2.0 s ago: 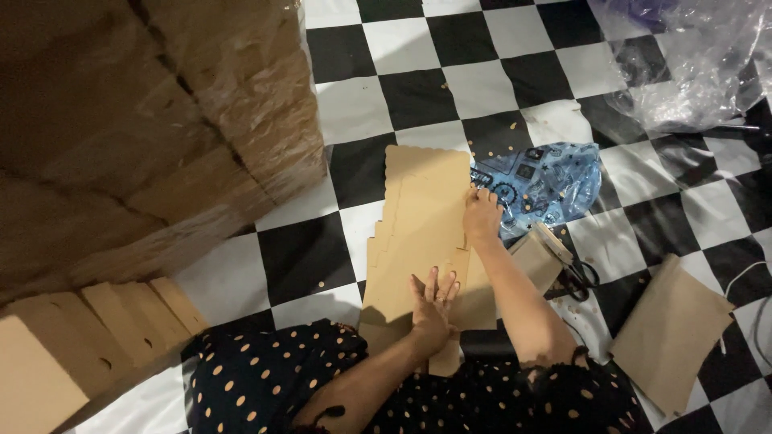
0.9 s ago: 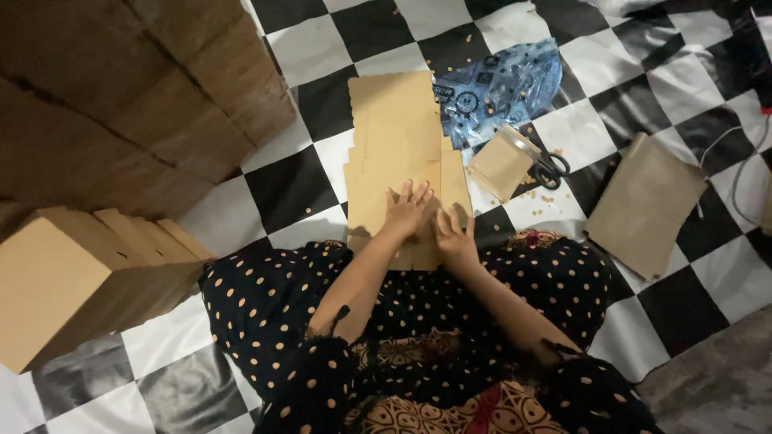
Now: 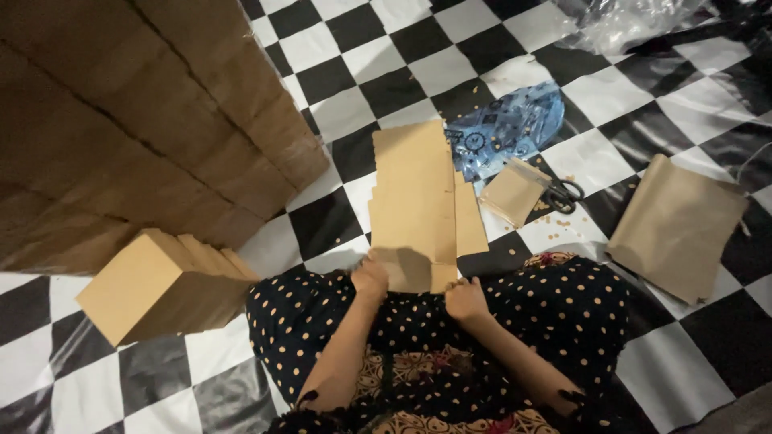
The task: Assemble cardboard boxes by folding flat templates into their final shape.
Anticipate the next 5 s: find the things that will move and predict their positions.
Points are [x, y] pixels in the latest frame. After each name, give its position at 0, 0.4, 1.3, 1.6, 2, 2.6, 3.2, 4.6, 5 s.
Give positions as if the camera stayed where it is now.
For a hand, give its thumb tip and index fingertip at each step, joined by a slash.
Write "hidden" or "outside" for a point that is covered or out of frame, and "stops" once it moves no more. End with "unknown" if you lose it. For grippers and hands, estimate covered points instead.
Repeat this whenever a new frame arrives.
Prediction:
brown cardboard box template: [414, 217] [416, 228] [414, 204] [412, 202] [411, 200] [417, 202] [417, 210] [414, 215] [416, 222]
left hand: [377, 267]/[371, 258] [374, 265]/[368, 257] [401, 258]/[400, 256] [425, 265]/[416, 249] [411, 277]/[415, 253] [391, 258]/[388, 242] [400, 246]/[395, 225] [392, 235]/[385, 221] [384, 229]/[379, 228]
right hand: [449, 294]/[449, 290] [447, 302]/[447, 304] [428, 286]/[427, 287] [423, 289]/[424, 289] [424, 280]/[419, 269] [421, 281]/[419, 271] [417, 285]/[413, 272] [412, 248]/[413, 247] [390, 264]/[402, 258]

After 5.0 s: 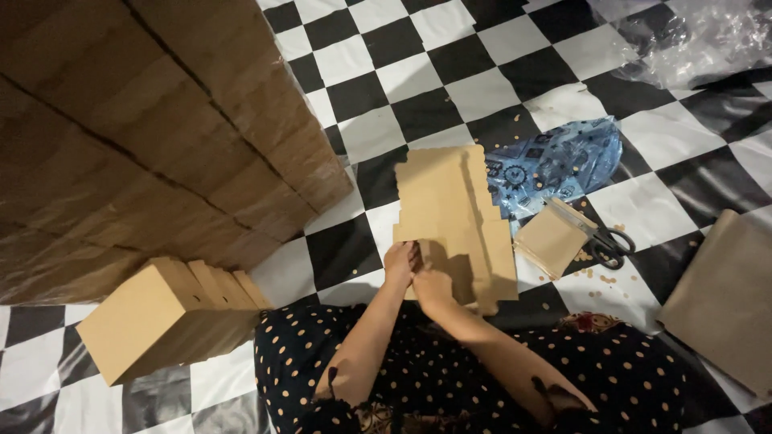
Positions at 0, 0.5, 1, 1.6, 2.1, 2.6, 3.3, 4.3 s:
brown cardboard box template: [444, 236] [441, 246] [441, 248] [447, 265] [451, 267] [450, 264] [449, 272] [453, 277]
left hand: [411, 241]/[406, 239] [422, 251]/[419, 233] [424, 247]/[425, 229] [411, 227]/[400, 212] [410, 222]/[410, 223] [427, 237]/[413, 216] [420, 236]/[423, 215] [416, 216]/[416, 211]
right hand: [414, 277]/[427, 272] [419, 305]/[416, 289] [412, 294]/[412, 274] [433, 278]/[432, 272] [421, 271]/[429, 268] [426, 269]/[429, 272] [422, 274]/[423, 243] [420, 283]/[425, 246]

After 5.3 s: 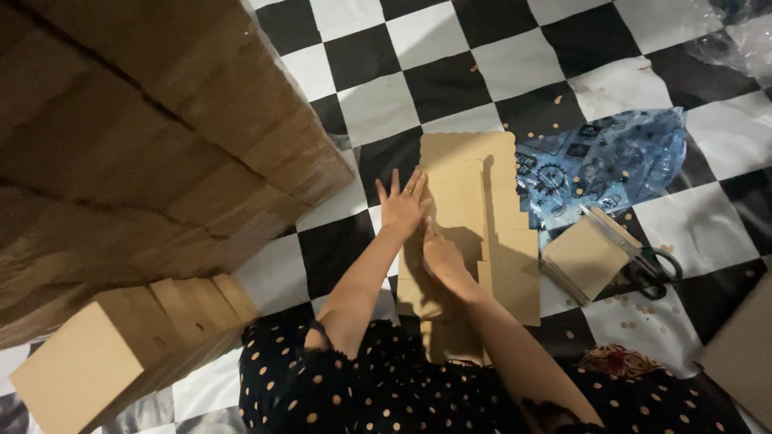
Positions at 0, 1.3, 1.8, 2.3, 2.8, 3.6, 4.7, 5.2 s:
brown cardboard box template: [457, 257] [461, 266] [465, 276] [465, 282] [464, 268] [466, 266] [465, 254] [461, 261]
left hand: [429, 198]/[424, 176] [423, 182]/[425, 176] [425, 186]/[427, 178] [427, 184]/[431, 186] [437, 199]/[439, 185] [428, 198]/[440, 183] [426, 215]/[420, 204] [428, 217]/[426, 211]
right hand: [431, 246]/[431, 219] [481, 179]/[490, 168] [490, 187]/[492, 175] [487, 182]/[491, 182] [474, 200]/[474, 178] [480, 192]/[479, 175] [495, 209]/[499, 201] [491, 217]/[499, 216]

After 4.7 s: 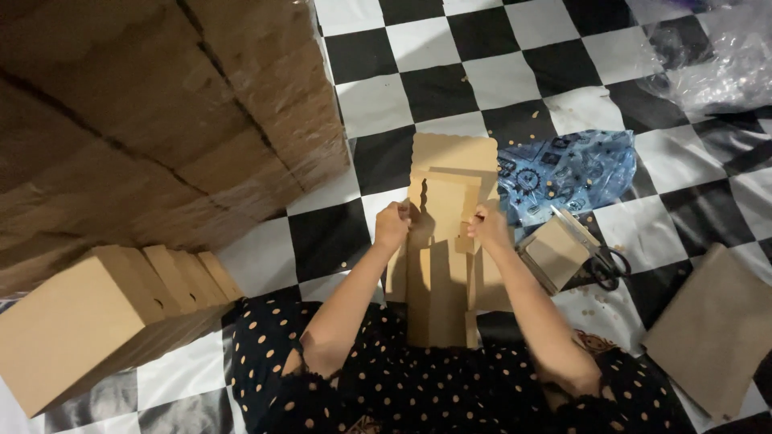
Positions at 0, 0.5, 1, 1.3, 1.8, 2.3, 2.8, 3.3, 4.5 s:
brown cardboard box template: [443, 259] [440, 265] [444, 270] [444, 267] [441, 264] [441, 255] [436, 252] [434, 244] [443, 280]
left hand: [408, 220]/[403, 209] [410, 221]/[408, 216] [419, 223]/[421, 226] [413, 229]/[421, 223] [419, 227]/[430, 224] [403, 224]/[415, 216] [417, 234]/[408, 232] [418, 245]/[411, 237] [414, 240]/[414, 242]
right hand: [473, 218]/[476, 211] [470, 225]/[476, 224] [462, 238]/[460, 223] [464, 234]/[460, 220] [449, 233]/[441, 231] [483, 226]/[468, 217] [465, 235]/[469, 238] [458, 240]/[465, 231] [461, 243]/[462, 243]

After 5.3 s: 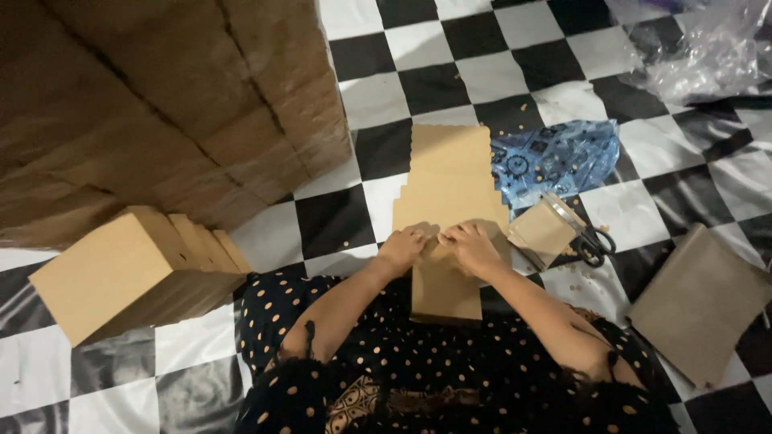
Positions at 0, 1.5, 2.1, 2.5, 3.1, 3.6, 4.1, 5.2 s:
brown cardboard box template: [445, 275] [435, 206] [441, 198] [438, 198] [433, 196] [428, 202] [428, 204] [427, 232]
left hand: [408, 257]/[428, 238] [402, 234]/[403, 232] [402, 245]/[397, 236] [409, 252]/[419, 245] [409, 239]/[401, 233] [421, 258]/[392, 216] [420, 255]/[395, 214] [442, 258]/[446, 262]
right hand: [459, 252]/[442, 239] [458, 280]/[448, 251] [452, 268]/[442, 249] [454, 258]/[450, 254] [446, 250]/[459, 254] [445, 260]/[457, 255] [440, 253]/[460, 236] [497, 266]/[496, 258]

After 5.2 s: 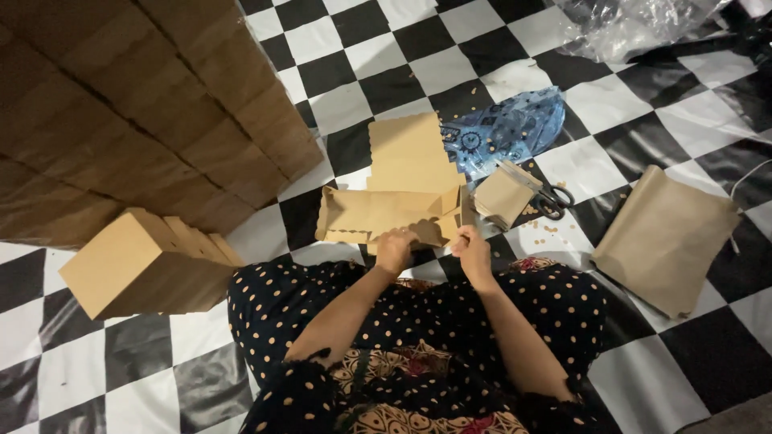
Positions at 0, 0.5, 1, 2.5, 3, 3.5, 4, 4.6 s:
left hand: [410, 240]/[415, 243] [416, 247]/[422, 232] [434, 237]/[435, 236] [437, 246]/[440, 239] stops
right hand: [460, 239]/[458, 232] [452, 243]/[441, 239] [443, 240]/[458, 232] [441, 244]/[454, 236] [433, 240]/[443, 236] [434, 243]/[444, 239] [436, 243]/[446, 244] [436, 246]/[448, 237]

